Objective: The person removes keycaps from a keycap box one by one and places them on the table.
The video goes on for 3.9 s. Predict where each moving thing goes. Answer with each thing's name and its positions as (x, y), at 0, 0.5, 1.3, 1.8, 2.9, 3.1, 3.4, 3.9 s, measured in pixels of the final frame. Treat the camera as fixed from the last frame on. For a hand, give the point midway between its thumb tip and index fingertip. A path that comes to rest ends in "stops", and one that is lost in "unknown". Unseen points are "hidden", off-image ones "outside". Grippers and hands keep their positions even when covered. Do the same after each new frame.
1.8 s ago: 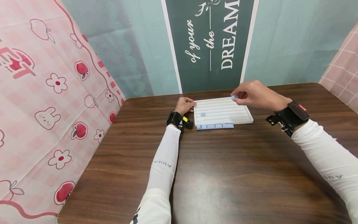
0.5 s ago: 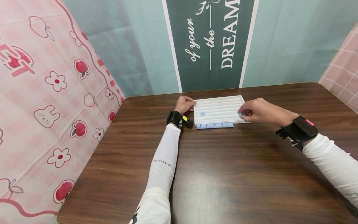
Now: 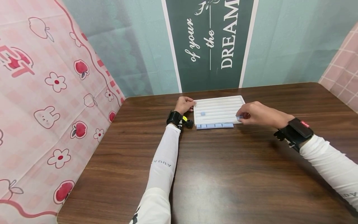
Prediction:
small light blue keycap: (239, 118) (238, 122) (238, 125) (237, 125) (236, 125) (236, 125) (236, 125) hidden
right hand: (244, 119) (242, 123) (242, 127) stops

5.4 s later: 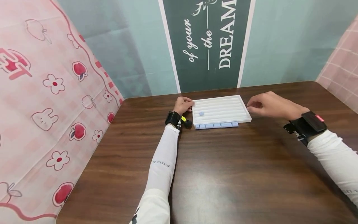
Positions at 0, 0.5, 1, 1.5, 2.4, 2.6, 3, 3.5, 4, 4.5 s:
right hand: (253, 109) (246, 103) (236, 98) (228, 102) (211, 111) (209, 112) stops

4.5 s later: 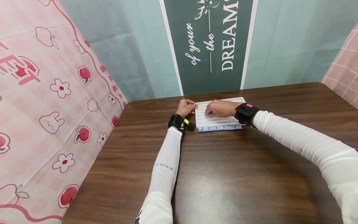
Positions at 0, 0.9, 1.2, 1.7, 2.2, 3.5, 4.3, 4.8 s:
small light blue keycap: (210, 114) (210, 113) (211, 112) (214, 111) (217, 109) (240, 104) (248, 111) (248, 113)
right hand: (211, 117) (212, 116) (213, 115) (216, 114) (218, 112) (244, 107) (252, 113) (252, 115)

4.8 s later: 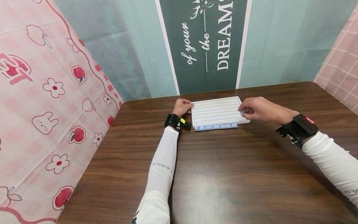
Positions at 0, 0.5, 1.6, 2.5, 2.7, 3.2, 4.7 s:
small light blue keycap: (243, 112) (242, 119) (241, 124) stops
right hand: (247, 114) (246, 120) (245, 126) (245, 128) (245, 128) (245, 127) (247, 123)

